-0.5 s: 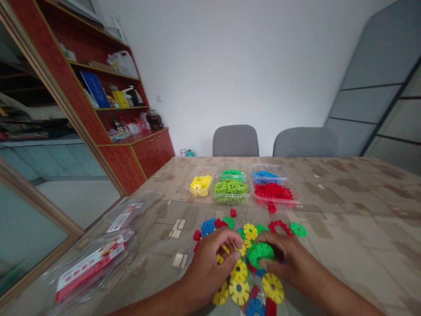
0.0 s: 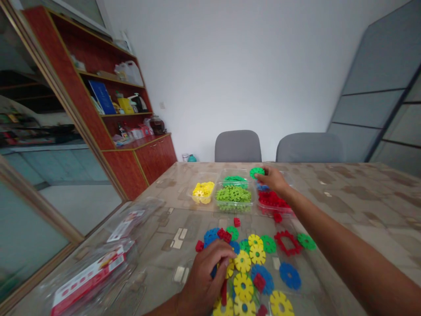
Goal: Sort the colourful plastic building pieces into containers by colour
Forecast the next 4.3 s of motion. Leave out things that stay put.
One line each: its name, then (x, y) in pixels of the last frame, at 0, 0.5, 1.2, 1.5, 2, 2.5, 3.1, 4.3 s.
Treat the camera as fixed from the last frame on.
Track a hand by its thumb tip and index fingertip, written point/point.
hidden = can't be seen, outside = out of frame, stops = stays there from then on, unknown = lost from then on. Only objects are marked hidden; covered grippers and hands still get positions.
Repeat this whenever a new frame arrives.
bunch of green snowflake discs: (257, 173) (245, 178) stops
green snowflake disc: (306, 241) (306, 241) (306, 241) (304, 239) (295, 252) hidden hidden hidden
bunch of blue snowflake discs: (289, 276) (289, 276) (289, 276) (289, 276) (289, 276) (289, 275) (284, 289) (278, 288)
left hand: (227, 260)/(236, 265) (224, 254)/(232, 258) (226, 256)/(233, 257) (223, 249)/(233, 245) (233, 281)/(244, 278) (235, 272)/(241, 255) (210, 268)/(206, 269) (197, 301)/(202, 284)
right hand: (254, 173)/(254, 172) (267, 203)/(266, 204) (272, 255)/(262, 257) (305, 244)/(294, 236) (303, 254)/(294, 250) (302, 289)/(285, 272) (296, 298)/(280, 287) (293, 301)/(281, 296)

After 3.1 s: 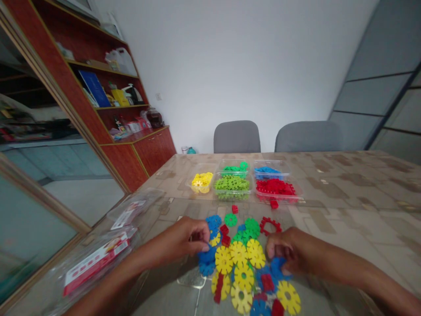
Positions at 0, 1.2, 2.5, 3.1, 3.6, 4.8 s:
bunch of blue snowflake discs: (278, 267) (272, 265) (249, 271) (272, 204) (277, 160) hidden
red toothed ring: (270, 227) (270, 227) (270, 227) (270, 227) (270, 227) (263, 235)
left hand: (208, 250)/(205, 251) (197, 278)/(201, 264) (238, 289)/(230, 271) (238, 253)/(232, 250) (240, 250)/(232, 250) (217, 239)/(221, 227)
right hand: (289, 274)/(275, 265) (286, 276)/(275, 272) (254, 282)/(253, 269) (268, 205)/(267, 204) (273, 159)/(275, 157) (265, 240)/(256, 229)

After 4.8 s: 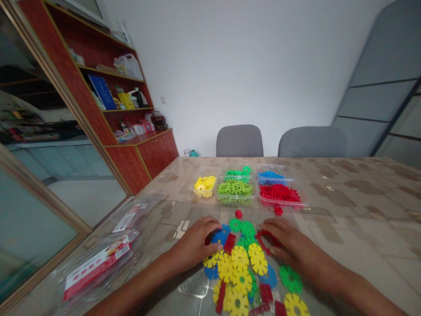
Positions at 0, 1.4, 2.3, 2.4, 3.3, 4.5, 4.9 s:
bunch of yellow snowflake discs: (257, 259) (257, 258) (244, 258) (241, 256) (232, 257) stops
red toothed ring: (268, 242) hidden hidden hidden hidden hidden (285, 257)
left hand: (220, 245)/(224, 233) (212, 244)/(218, 239) (202, 268)/(213, 262) (202, 274)/(213, 264) (218, 266)/(232, 248) (226, 261)/(227, 252) (234, 266)/(229, 252)
right hand: (269, 247)/(260, 235) (260, 260)/(256, 251) (251, 261)/(246, 261) (248, 260)/(238, 256) (253, 256)/(249, 262) (243, 263)/(244, 261) (236, 264)/(240, 262)

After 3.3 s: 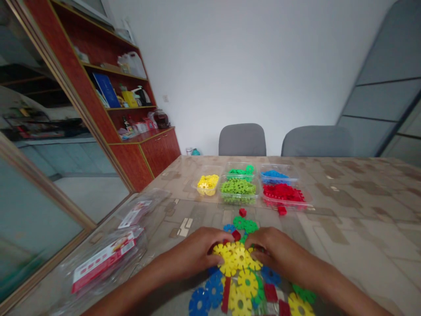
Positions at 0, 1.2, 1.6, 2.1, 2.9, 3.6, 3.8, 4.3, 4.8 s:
bunch of yellow snowflake discs: (236, 255) (232, 255) (234, 257) (217, 215) (211, 180) (211, 180) (211, 180) hidden hidden
yellow snowflake disc: hidden hidden hidden (269, 260) (269, 260) (267, 256) (272, 268) (275, 271) (281, 274)
left hand: (221, 265)/(235, 247) (230, 260)/(230, 251) (238, 265)/(233, 250) (222, 218)/(213, 213) (217, 171)/(216, 168) (236, 293)/(244, 266) (234, 284)/(240, 269) (230, 262)/(231, 269) (233, 269)/(237, 273)
right hand: (256, 255)/(253, 261) (246, 262)/(248, 259) (240, 263)/(244, 261) (246, 233)/(248, 234) (270, 232)/(268, 237) (280, 268)/(261, 257) (276, 261)/(264, 256) (242, 256)/(241, 264) (263, 243)/(270, 253)

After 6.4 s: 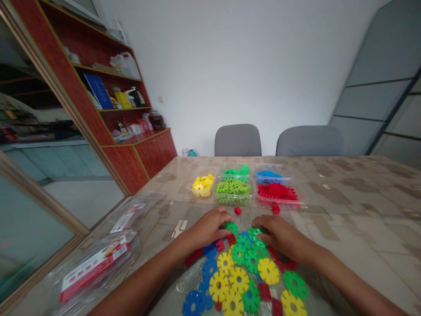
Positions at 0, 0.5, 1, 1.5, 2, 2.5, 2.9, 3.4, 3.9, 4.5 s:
bunch of green snowflake discs: (256, 234) (260, 240) (249, 258) (251, 264) (254, 256) (252, 255) (251, 243) (262, 195) (234, 173) (234, 173)
left hand: (230, 234)/(235, 226) (231, 235)/(232, 230) (236, 267)/(242, 255) (237, 271)/(240, 251) (236, 260)/(238, 252) (241, 259)/(241, 247) (241, 237)/(240, 228) (225, 205)/(224, 201) (216, 200)/(216, 198) (232, 250)/(239, 236)
right hand: (262, 238)/(261, 240) (263, 245)/(259, 237) (265, 273)/(250, 256) (266, 276)/(258, 260) (270, 264)/(259, 251) (256, 264)/(253, 245) (252, 244)/(255, 239) (260, 194)/(265, 194) (247, 163)/(248, 163) unknown

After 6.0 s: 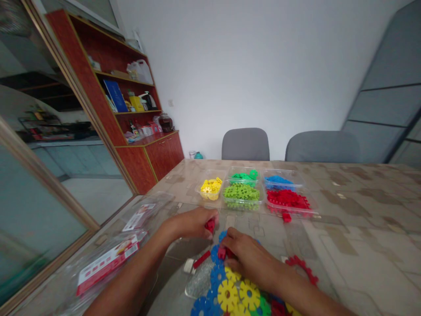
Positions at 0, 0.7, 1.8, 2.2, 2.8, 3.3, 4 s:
handful of small red cubes: (210, 226) (216, 222) (253, 234) (260, 230) (302, 189) hidden hidden
left hand: (207, 240)/(214, 230) (215, 233)/(220, 227) (239, 224)/(245, 207) (235, 220)/(241, 210) (232, 218)/(237, 211) (229, 217)/(234, 210) (222, 223)/(227, 221)
right hand: (227, 262)/(224, 259) (227, 267)/(223, 265) (245, 220)/(241, 226) (250, 227)/(250, 228) (289, 182)/(292, 187) (284, 187)/(287, 191) (300, 243)/(286, 233)

